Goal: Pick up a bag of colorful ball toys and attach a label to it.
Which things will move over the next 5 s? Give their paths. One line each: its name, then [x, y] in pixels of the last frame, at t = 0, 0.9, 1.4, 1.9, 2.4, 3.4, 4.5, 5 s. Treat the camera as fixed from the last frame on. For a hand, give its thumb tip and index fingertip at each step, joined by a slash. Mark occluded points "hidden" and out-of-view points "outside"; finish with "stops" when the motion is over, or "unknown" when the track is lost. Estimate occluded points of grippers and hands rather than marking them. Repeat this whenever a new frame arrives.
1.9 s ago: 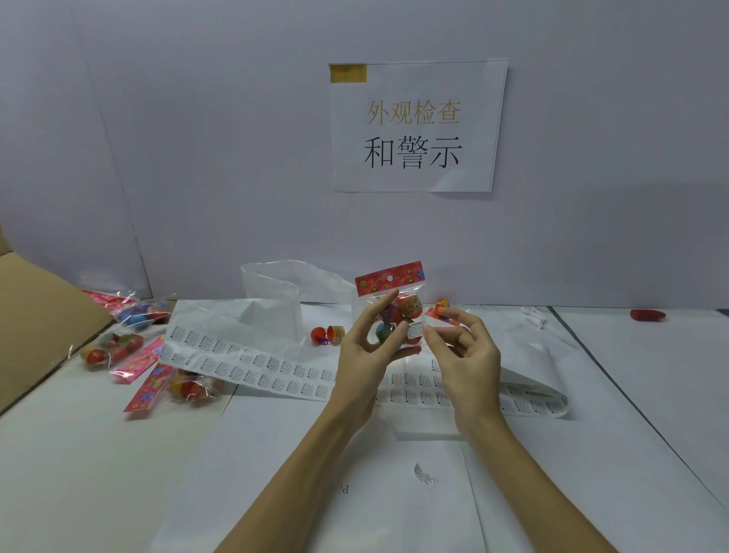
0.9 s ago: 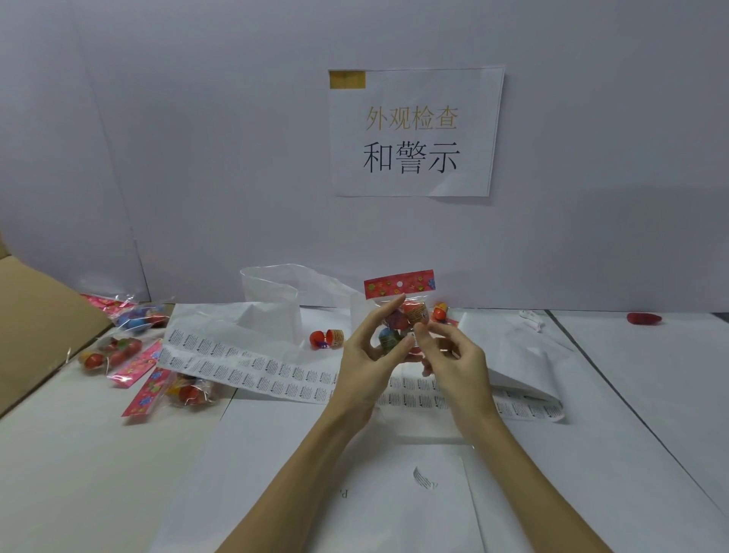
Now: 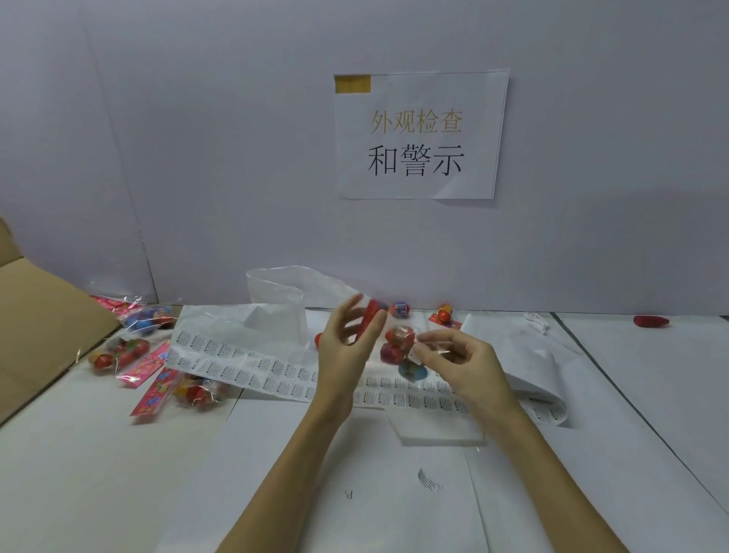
bag of colorful balls with red header: [394, 340] [379, 324] [394, 341] [391, 346] [403, 375] [380, 328] [395, 327] [407, 322]
left hand: [384, 312]/[361, 290] [338, 299]/[365, 318] [385, 324]/[384, 321] [368, 309]/[366, 314] [388, 323]/[382, 310] [389, 324]/[353, 284] [383, 316]/[402, 320] [415, 338]/[399, 301]
right hand: [416, 345]/[418, 339] [407, 350]/[401, 322] [427, 330]/[405, 343] [425, 330]/[403, 341] [424, 335]/[411, 342] [407, 345]/[422, 306] [415, 346]/[400, 331] [419, 339]/[421, 319]

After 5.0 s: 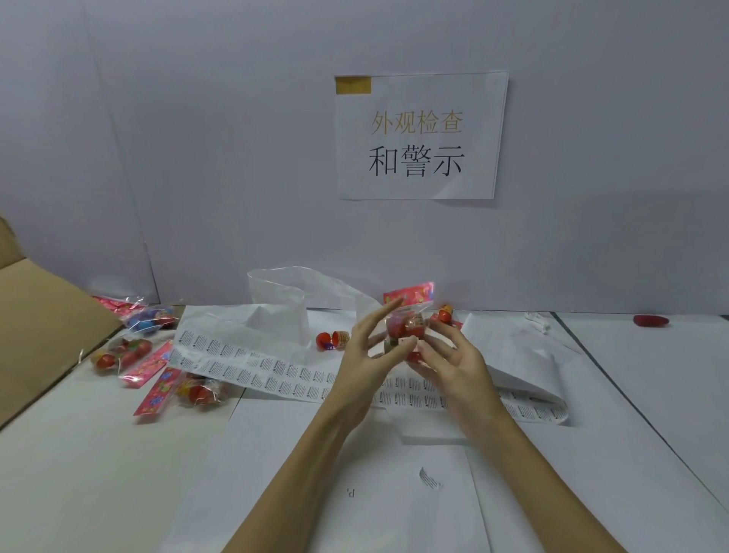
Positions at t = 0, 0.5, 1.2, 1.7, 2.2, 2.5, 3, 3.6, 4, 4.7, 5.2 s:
bag of colorful balls with red header: [408, 322] [461, 318] hidden hidden hidden hidden hidden hidden hidden hidden hidden
bag of colorful balls with red header: [187, 392] [187, 392] [187, 392] [187, 392] [188, 363] [316, 302] [383, 341] [377, 363] [371, 335] [377, 362] [369, 332]
long white strip of labels: [376, 390] [376, 390] [381, 387] [357, 370] [357, 369] [362, 363] [357, 366] stops
left hand: [416, 337]/[400, 301] [380, 318]/[396, 305] [376, 333]/[388, 341] [244, 349]/[229, 321] [245, 363]/[219, 322] [356, 342]/[356, 302] [399, 349]/[368, 302] [342, 321]/[353, 327] [327, 309]/[347, 324] [359, 324]/[362, 332] [333, 309]/[352, 322]
right hand: [420, 339]/[421, 319] [487, 317]/[473, 318] [395, 356]/[381, 356] [389, 368]/[383, 351] [389, 369]/[383, 349] [391, 360]/[381, 353] [403, 335]/[395, 340] [406, 337]/[398, 372] [393, 347]/[387, 321] [409, 333]/[395, 347] [393, 349]/[385, 325]

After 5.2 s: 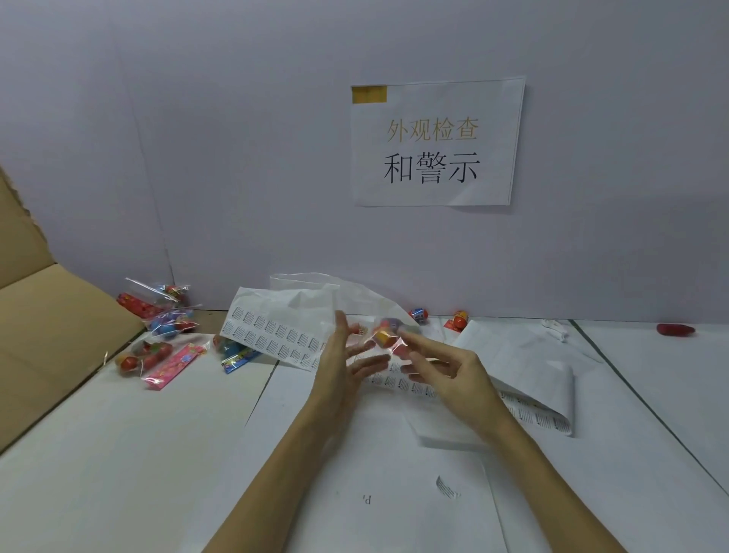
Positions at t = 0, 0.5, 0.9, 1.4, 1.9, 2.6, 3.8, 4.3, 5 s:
bag of colorful balls with red header: [385, 339] [386, 351] [393, 349] [383, 333] [358, 334] [401, 339] [395, 350] stops
long white strip of labels: [382, 376] [382, 376] [382, 376] [382, 376] [382, 376] [400, 384] [330, 400] stops
left hand: [349, 315]/[368, 328] [370, 329]/[373, 321] [377, 336]/[356, 330] [377, 332]/[387, 342] [354, 332]/[353, 333] [393, 351]/[395, 308] [409, 376]/[408, 372] stops
right hand: [410, 355]/[401, 331] [422, 346]/[412, 339] [422, 352]/[421, 339] [415, 355]/[404, 339] [431, 369]/[423, 346] [447, 379]/[442, 349] [423, 378]/[417, 372] [431, 374]/[426, 371] [425, 373]/[424, 366]

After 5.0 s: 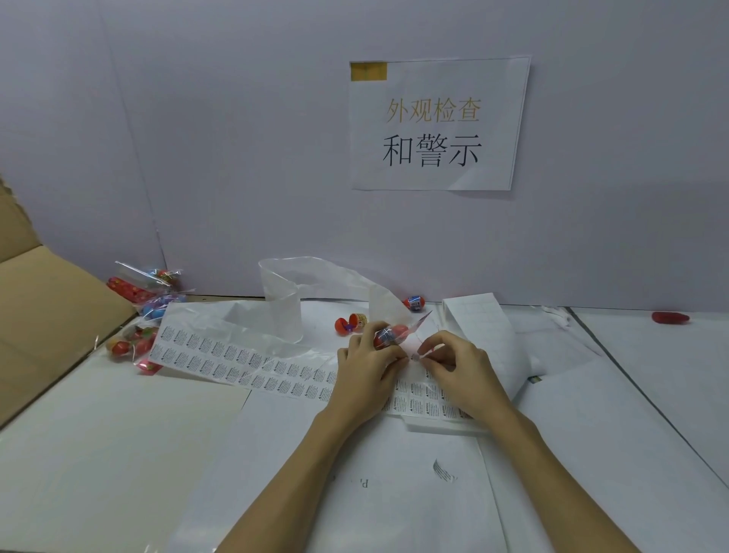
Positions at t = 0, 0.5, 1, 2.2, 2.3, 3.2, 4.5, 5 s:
bag of colorful balls with red header: [391, 335] [361, 305] [383, 312] [387, 315] [390, 317] [393, 319] [382, 328] [387, 339]
long white strip of labels: [326, 384] [354, 388] stops
left hand: [403, 357]/[404, 356] [376, 324]/[381, 303] [396, 344]/[401, 313] [408, 336]/[407, 311] [412, 337]/[411, 311] [411, 333]/[374, 284] [364, 317]/[372, 320] [365, 308]/[363, 310]
right hand: [422, 359]/[422, 352] [437, 326]/[437, 321] [419, 337]/[421, 328] [414, 328]/[409, 327] [406, 334]/[404, 334] [423, 326]/[410, 334] [392, 352]/[400, 302] [427, 325]/[405, 340]

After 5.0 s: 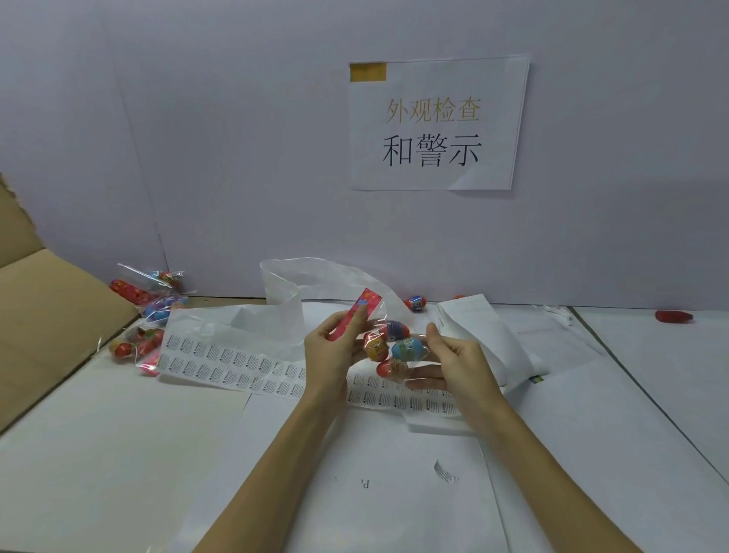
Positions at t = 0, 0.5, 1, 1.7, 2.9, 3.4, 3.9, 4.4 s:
bag of colorful balls with red header: [387, 340] [411, 366] [393, 334] [392, 317] hidden hidden hidden hidden
long white strip of labels: [352, 389] [352, 389] [352, 389] [352, 389] [370, 379] [389, 367] [388, 357] [392, 358]
left hand: [366, 308]/[364, 311] [398, 339]/[408, 333] [370, 324]/[374, 323] [394, 334]/[380, 322] [416, 373]/[431, 372] [349, 350]/[334, 341] [345, 337]/[345, 330] [275, 325]/[261, 320]
right hand: [427, 326]/[405, 340] [426, 322]/[418, 318] [419, 331]/[425, 326] [409, 341]/[410, 314] [429, 346]/[415, 338] [428, 366]/[418, 347] [404, 368]/[394, 349] [404, 366]/[396, 347]

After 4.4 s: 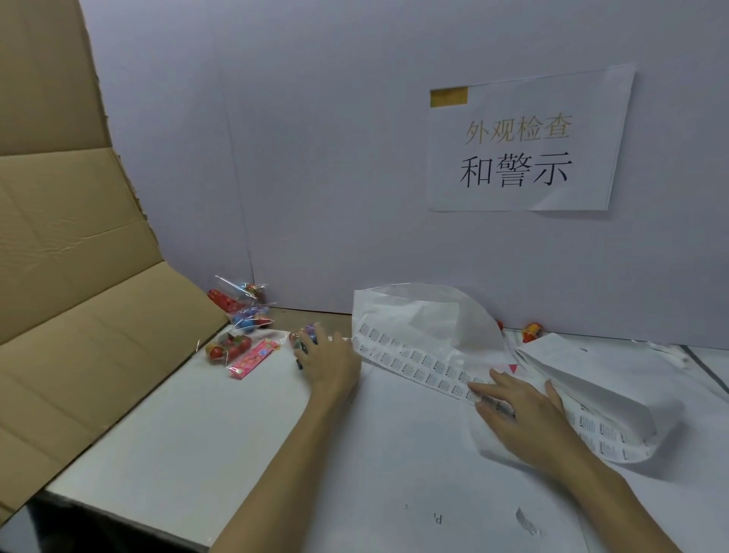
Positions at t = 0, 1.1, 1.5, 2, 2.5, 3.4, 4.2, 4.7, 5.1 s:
bag of colorful balls with blue header: [308, 341] [473, 379] [475, 382] [464, 350] [470, 382] [484, 395] [464, 376] [456, 380] [448, 381]
long white strip of labels: [467, 387] [481, 394] stops
left hand: [346, 341]/[333, 335] [459, 362]/[453, 352] [442, 349]/[448, 358] [422, 328]/[440, 344] [458, 361]/[460, 349] [445, 347]/[443, 338] [446, 337]/[433, 311] [440, 341]/[449, 347] [428, 337]/[426, 344]
right hand: [479, 396]/[469, 374] [496, 360]/[483, 359] [504, 361]/[490, 357] [495, 367]/[491, 353] [498, 356]/[477, 366] [495, 356]/[482, 355] [475, 380]/[479, 338] [480, 372]/[464, 363] [461, 400]/[452, 388]

